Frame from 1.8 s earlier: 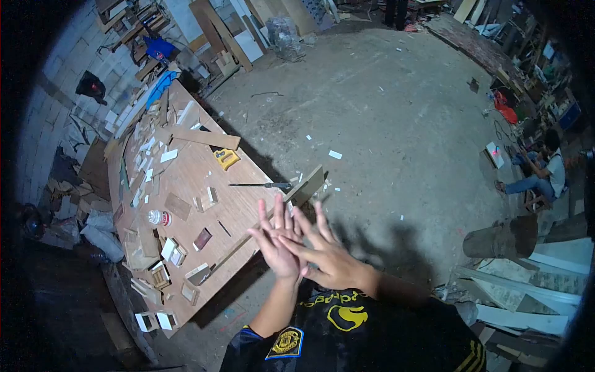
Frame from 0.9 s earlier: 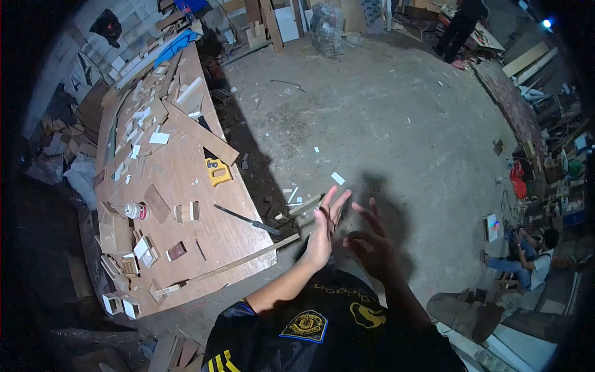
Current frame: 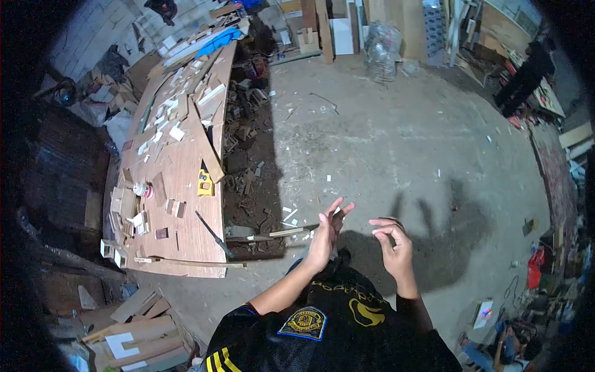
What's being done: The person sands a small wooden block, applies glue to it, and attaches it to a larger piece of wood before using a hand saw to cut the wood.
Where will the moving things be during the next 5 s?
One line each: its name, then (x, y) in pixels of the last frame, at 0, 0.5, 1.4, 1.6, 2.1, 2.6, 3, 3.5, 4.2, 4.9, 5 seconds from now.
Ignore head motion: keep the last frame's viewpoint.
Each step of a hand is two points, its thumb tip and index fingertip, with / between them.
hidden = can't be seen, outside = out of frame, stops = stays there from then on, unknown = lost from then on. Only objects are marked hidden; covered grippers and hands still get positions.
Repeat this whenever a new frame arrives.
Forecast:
small light wooden block: hidden hidden hidden hidden hidden hidden hidden hidden (189, 87) (186, 71) (186, 70)
left hand: (319, 213)/(342, 198) (326, 158)/(344, 151) (303, 52)/(311, 58) (296, 41)/(303, 46) (275, 50)/(275, 53) (229, 51)/(227, 55) (213, 67)/(211, 70) (200, 75)/(198, 80) (198, 78)/(197, 84) (181, 75)/(180, 80) (181, 73)/(180, 78)
right hand: (376, 232)/(380, 236) (366, 186)/(370, 186) (333, 69)/(338, 66) (319, 39)/(321, 41) (287, 37)/(293, 38) (243, 41)/(243, 42) (223, 54)/(224, 51) (203, 78)/(200, 80) (190, 83)/(191, 85) (187, 68)/(188, 72) (187, 66)/(188, 71)

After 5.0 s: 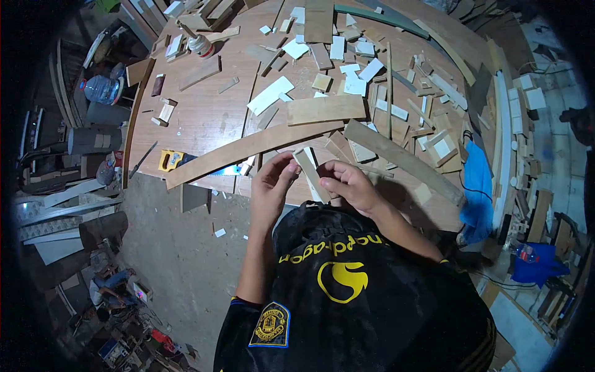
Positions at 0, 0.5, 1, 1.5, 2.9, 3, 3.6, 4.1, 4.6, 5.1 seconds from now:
small light wooden block: (312, 176) (313, 180) (314, 194) (314, 230) (304, 216) (303, 215) (267, 235) (192, 265) (158, 271) (142, 248)
left hand: (292, 166)/(292, 153) (292, 178)/(290, 167) (287, 185)/(291, 178) (297, 222)/(282, 218) (277, 209)/(272, 198) (276, 207)/(272, 199) (242, 226)/(245, 223) (171, 261)/(177, 259) (150, 270)/(157, 263) (134, 241)/(139, 241)
right hand: (321, 181)/(314, 177) (324, 192)/(322, 175) (317, 214)/(317, 185) (321, 244)/(313, 220) (308, 226)/(304, 200) (305, 226)/(302, 200) (268, 244)/(267, 229) (195, 276)/(191, 257) (167, 266)/(163, 249) (170, 213)/(170, 206)

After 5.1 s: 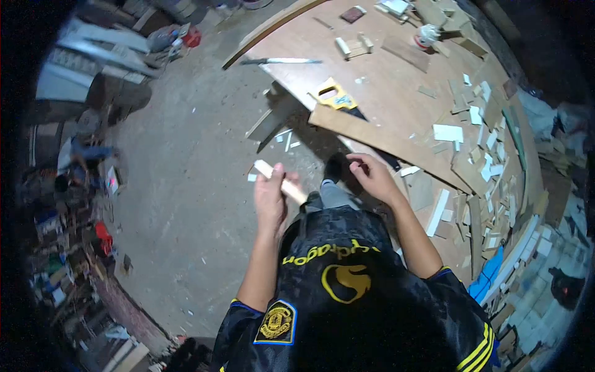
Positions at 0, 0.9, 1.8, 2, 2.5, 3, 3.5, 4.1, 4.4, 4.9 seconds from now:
small light wooden block: (281, 182) (306, 117) (304, 80) (306, 75) (334, 60) (351, 86) (339, 111) (338, 87) (338, 84) (353, 85)
sanding block with maroon sandpaper: (352, 15) (352, 15) (354, 20) (366, 14) (385, 53) (367, 102) (363, 72) (368, 87) (370, 96) (376, 69)
left hand: (275, 165)/(278, 169) (298, 97)/(309, 108) (299, 69)/(305, 76) (299, 62)/(311, 72) (319, 40)/(335, 55) (336, 66)/(361, 79) (318, 73)/(343, 73) (319, 60)/(334, 69) (320, 59)/(332, 69) (334, 50)/(347, 67)
right hand: (355, 168)/(351, 158) (365, 100)/(360, 98) (358, 17)/(355, 11) (367, 23)/(372, 10) (397, 52)/(381, 47) (371, 128)/(361, 96) (361, 103)/(365, 52) (362, 99)/(374, 70) (366, 107)/(372, 80) (371, 75)/(379, 59)

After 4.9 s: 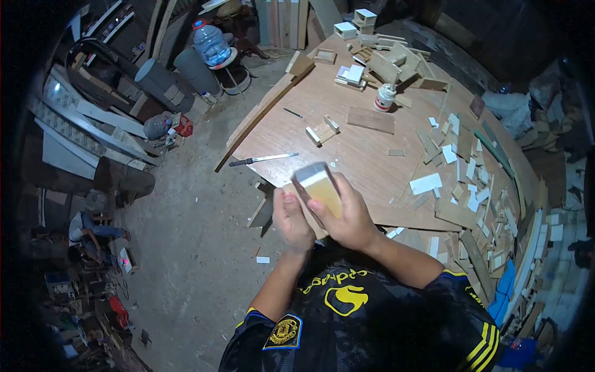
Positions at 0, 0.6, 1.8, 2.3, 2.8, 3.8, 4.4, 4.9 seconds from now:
small light wooden block: (303, 210) (302, 188) (292, 193) (297, 200) (303, 204) (307, 217) (306, 217) (302, 213)
sanding block with maroon sandpaper: (318, 193) (326, 190) (310, 165) (317, 172) (316, 186) (366, 194) (325, 219) (360, 220)
left hand: (282, 190)/(298, 193) (290, 169)/(305, 170) (300, 157)/(319, 166) (309, 165)/(321, 181) (315, 184)/(323, 187) (318, 194)/(324, 211) (308, 209)/(327, 214) (304, 189)/(304, 224)
right hand: (313, 202)/(320, 182) (317, 200)/(330, 184) (303, 176)/(326, 169) (309, 185)/(335, 175) (310, 198)/(332, 183) (354, 203)/(374, 196) (318, 236)/(346, 204) (348, 227)/(398, 204)

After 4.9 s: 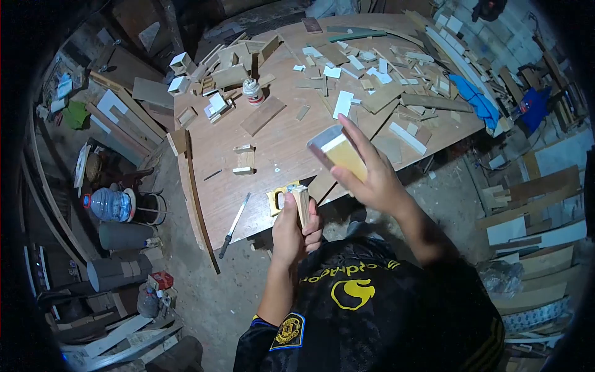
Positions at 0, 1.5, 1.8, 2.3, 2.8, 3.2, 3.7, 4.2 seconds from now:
small light wooden block: (302, 206) (307, 210) (300, 213) (300, 215) (294, 219) (300, 224) (300, 229) (305, 218)
sanding block with maroon sandpaper: (338, 155) (326, 161) stops
left hand: (282, 191)/(312, 211) (297, 203)/(316, 218) (290, 207)/(310, 221) (285, 210)/(306, 222) (291, 219)/(301, 220) (309, 224)/(305, 218) (310, 229)/(309, 221) (317, 222)/(309, 208)
right hand: (338, 170)/(344, 117) (317, 198)/(320, 194) (309, 200)/(310, 197) (308, 198)/(307, 199) (333, 198)/(331, 194) (319, 211)/(314, 203) (315, 222)/(313, 215) (318, 199)/(320, 194)

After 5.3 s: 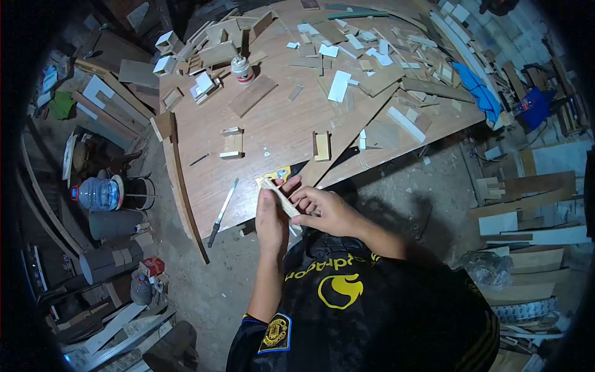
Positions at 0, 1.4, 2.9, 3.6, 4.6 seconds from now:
small light wooden block: (282, 199) (288, 181) (330, 127) (317, 120) (324, 130)
sanding block with maroon sandpaper: (322, 146) (319, 142) (388, 69) (386, 65) (389, 90)
left hand: (262, 191)/(281, 180) (268, 175)/(284, 162) (316, 119)/(324, 115) (301, 115)/(310, 110) (302, 121)/(327, 113)
right hand: (294, 223)/(294, 205) (314, 152)/(313, 126) (357, 115)/(344, 85) (352, 114)/(337, 83) (362, 148)/(340, 107)

